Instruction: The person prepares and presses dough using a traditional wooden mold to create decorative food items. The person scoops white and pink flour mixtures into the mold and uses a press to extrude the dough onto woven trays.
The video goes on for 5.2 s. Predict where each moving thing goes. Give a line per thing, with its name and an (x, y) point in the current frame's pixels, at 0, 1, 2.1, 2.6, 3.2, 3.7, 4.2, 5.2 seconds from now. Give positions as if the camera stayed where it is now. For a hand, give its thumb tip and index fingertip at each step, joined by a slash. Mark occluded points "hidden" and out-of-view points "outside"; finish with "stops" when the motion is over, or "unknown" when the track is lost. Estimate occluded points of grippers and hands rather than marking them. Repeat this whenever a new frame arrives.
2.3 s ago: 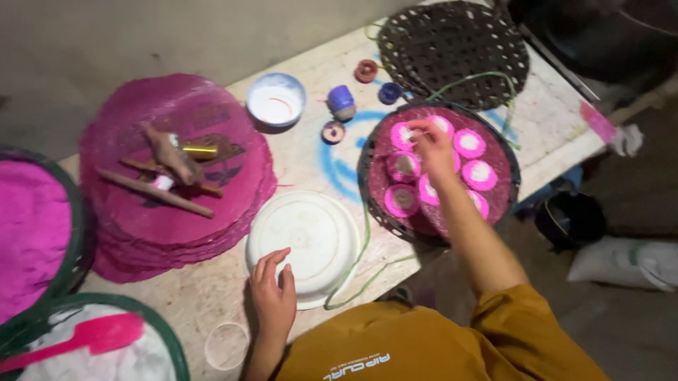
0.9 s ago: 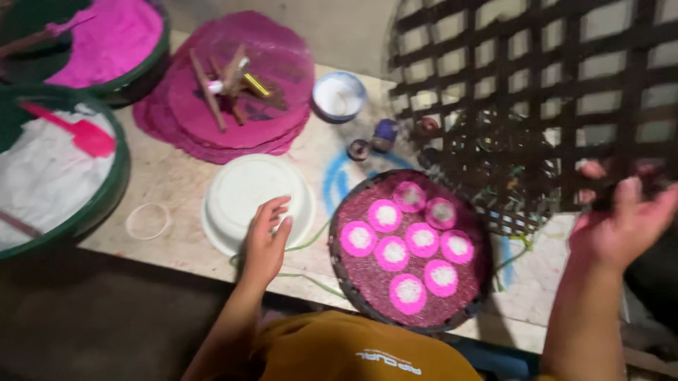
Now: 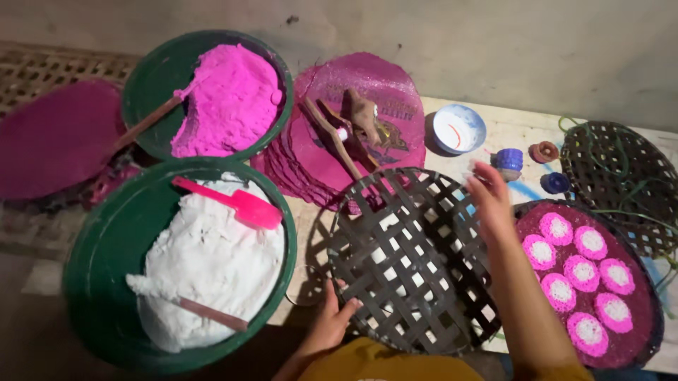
black woven round tray: (415, 260) (398, 266) (385, 266) stops
round purple mesh liner: (358, 119) (400, 74) (403, 252) (380, 261) stops
wooden press half with brass barrel: (360, 122) (360, 122) (360, 122) (360, 122) (328, 81) (332, 205) (251, 328) (262, 268)
wooden press half with white plunger: (362, 111) (362, 111) (362, 111) (362, 111) (323, 73) (343, 188) (316, 356) (331, 246)
left hand: (356, 301)/(344, 285) (336, 305)/(327, 285) (336, 302)/(310, 269) (227, 309)/(242, 272) (184, 259)/(204, 240) (342, 220)/(349, 211) (335, 345)/(340, 351) (241, 294)/(281, 280)
right hand: (473, 183)/(478, 168) (423, 45)/(421, 15) (430, 295)/(420, 276) (354, 115)/(361, 97) (335, 84)/(344, 78) (316, 276)/(324, 263) outside/(363, 334) (354, 214)/(344, 210)

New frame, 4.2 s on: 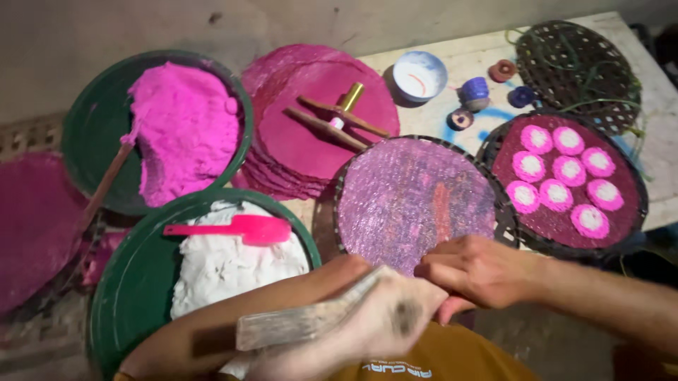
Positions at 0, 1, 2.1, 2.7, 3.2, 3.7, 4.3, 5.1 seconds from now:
wooden press half with brass barrel: (312, 315) (291, 257) outside (116, 378) (133, 354) (138, 358) (204, 331) (166, 346)
wooden press half with white plunger: (387, 317) (360, 212) (85, 344) (43, 355) (66, 325) (76, 315) (191, 269) (139, 285)
flat wooden dough stick: (239, 331) (239, 331) (239, 331) (175, 309) (202, 320) (287, 321) (209, 324) (178, 363)
left hand: (404, 300)/(409, 304) (293, 287)/(324, 262) (177, 356)/(123, 363) (143, 350)/(135, 342) (164, 331)/(154, 324) (157, 335)/(106, 338) (222, 321)/(187, 299) (185, 328)/(135, 316)
right hand: (440, 328)/(432, 279) (382, 173)/(373, 172) (257, 290)/(227, 289) (233, 267)/(211, 275) (239, 293)/(217, 305) (330, 280)/(291, 296) (253, 279)/(240, 281) (267, 279)/(234, 282)

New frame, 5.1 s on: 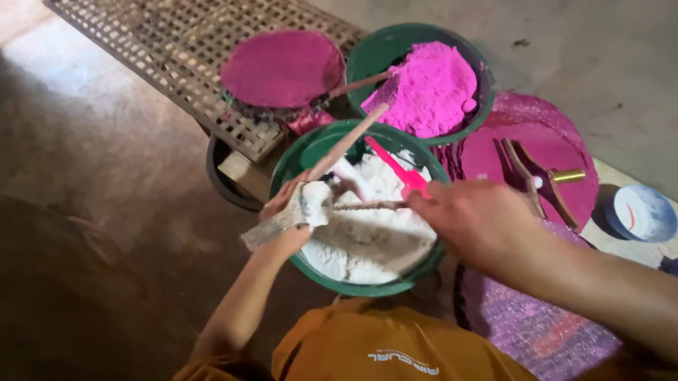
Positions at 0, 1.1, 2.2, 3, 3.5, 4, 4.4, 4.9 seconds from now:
wooden press half with brass barrel: (307, 206) (330, 206) (288, 177) (304, 176) (313, 172) (274, 167) (401, 232) (376, 282)
wooden press half with white plunger: (334, 157) (361, 151) (325, 125) (307, 115) (318, 117) (263, 111) (470, 173) (458, 304)
flat wooden dough stick: (369, 205) (377, 205) (401, 168) (361, 164) (366, 180) (390, 177) (379, 202) (379, 202)
left hand: (327, 208)/(314, 172) (336, 197)/(326, 168) (304, 187)/(304, 170) (334, 196)/(329, 181) (338, 193)/(333, 179) (306, 181)/(303, 168) (404, 270)/(427, 248) (402, 283)/(404, 261)
right hand: (435, 220)/(412, 202) (407, 222)/(394, 204) (425, 197)/(414, 170) (380, 186)/(374, 165) (381, 196)/(376, 175) (408, 208)/(402, 188) (495, 190)/(487, 119) (466, 325)/(467, 313)

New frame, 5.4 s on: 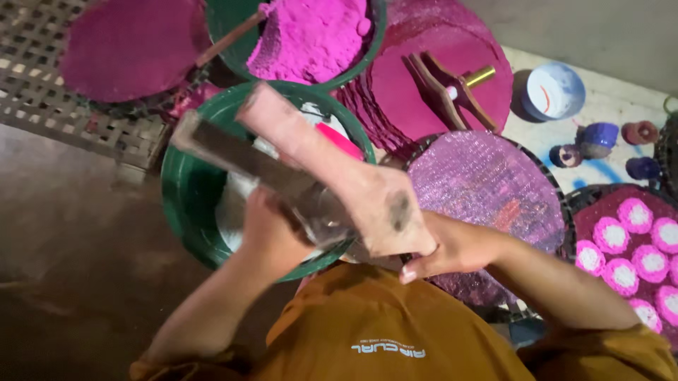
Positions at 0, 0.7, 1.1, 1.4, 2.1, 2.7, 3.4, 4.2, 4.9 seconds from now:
wooden press half with brass barrel: (312, 206) (586, 160) (601, 158) (556, 159) (487, 214) (464, 212) (451, 214) (627, 212) (636, 213)
wooden press half with white plunger: (381, 206) (654, 189) (662, 190) (607, 182) (514, 182) (478, 186) (471, 192) outside outside
white plastic ring: hidden hidden (411, 259) (447, 213) (449, 218) (449, 218) (449, 218) (447, 216) (446, 211)
left hand: (331, 191)/(303, 154) (373, 242)/(372, 231) (401, 290)/(403, 283) (436, 237)/(441, 224) (413, 163)/(423, 138) (384, 161)/(394, 151) (382, 156)/(400, 150) (466, 204)/(458, 201) (452, 237)/(425, 181)
right hand: (407, 278)/(380, 241) (569, 236)/(556, 198) (584, 237)/(577, 199) (571, 238)/(548, 205) (551, 194)/(527, 233) (516, 197)/(533, 242) (503, 208)/(507, 236) outside/(598, 252) outside/(607, 246)

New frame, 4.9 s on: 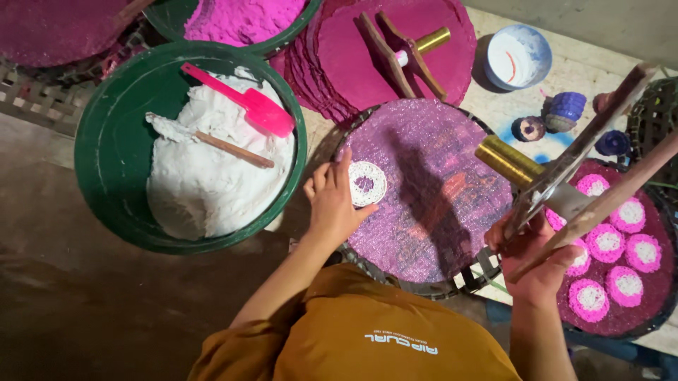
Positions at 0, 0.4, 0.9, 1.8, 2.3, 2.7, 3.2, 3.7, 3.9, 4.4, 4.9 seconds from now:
wooden press half with brass barrel: (540, 186) (543, 188) (513, 173) (382, 142) (380, 121) (399, 129) (484, 99) (542, 143) (426, 188) (273, 328) (61, 229)
wooden press half with white plunger: (595, 210) (599, 212) (562, 188) (392, 117) (391, 105) (414, 110) (516, 100) (578, 146) (457, 191) (309, 336) (142, 161)
white plastic ring: (364, 184) (366, 182) (383, 139) (376, 144) (376, 144) (376, 144) (377, 146) (427, 128) (425, 133) stops
left hand: (375, 211)/(343, 153) (375, 206)/(347, 152) (384, 142)/(374, 100) (292, 71)/(316, 84) (295, 52)/(316, 67) (326, 69)/(344, 76) (386, 168)/(368, 111) (446, 154)/(452, 71) (449, 236)/(458, 217) (262, 321)/(291, 301) (52, 246)/(98, 224)
right hand: (587, 260)/(516, 221) (585, 261)/(516, 226) (562, 246)/(505, 214) (414, 129)/(435, 167) (407, 121)/(424, 130) (434, 125)/(453, 139) (527, 136)/(487, 158) (568, 190)/(521, 193) (470, 252)/(487, 217) (317, 355)/(332, 319) (166, 118)/(139, 107)

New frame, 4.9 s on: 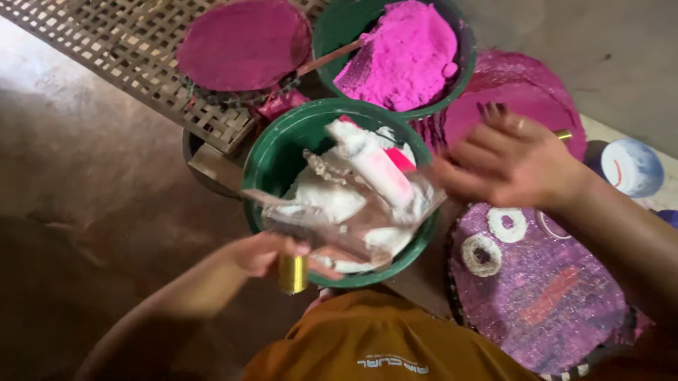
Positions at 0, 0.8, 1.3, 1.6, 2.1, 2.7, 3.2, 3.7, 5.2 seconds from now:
wooden press half with brass barrel: (307, 233) (242, 183) (248, 176) (300, 205) (282, 190) (288, 193) (263, 163) (286, 148) (489, 272)
wooden press half with white plunger: (408, 196) (252, 128) (256, 124) (337, 145) (312, 138) (326, 135) (270, 93) (273, 69) (604, 297)
flat wooden dough stick: (331, 173) (328, 190) (372, 253) (370, 187) (345, 191) (336, 186) (327, 132) (339, 143) (418, 223)
left hand: (301, 247)/(332, 236) (269, 179)/(251, 160) (270, 169)/(257, 154) (310, 195)/(298, 153) (302, 201)/(283, 165) (303, 192)/(285, 146) (281, 151)/(254, 130) (299, 150)/(267, 109) (527, 307)/(525, 282)
right hand: (443, 166)/(438, 155) (335, 200)/(317, 186) (397, 258)/(369, 245) (403, 199)/(382, 185) (412, 213)/(379, 188) (392, 202)/(362, 171) (364, 175)/(350, 142) (355, 174)/(349, 150) (616, 329)/(660, 258)

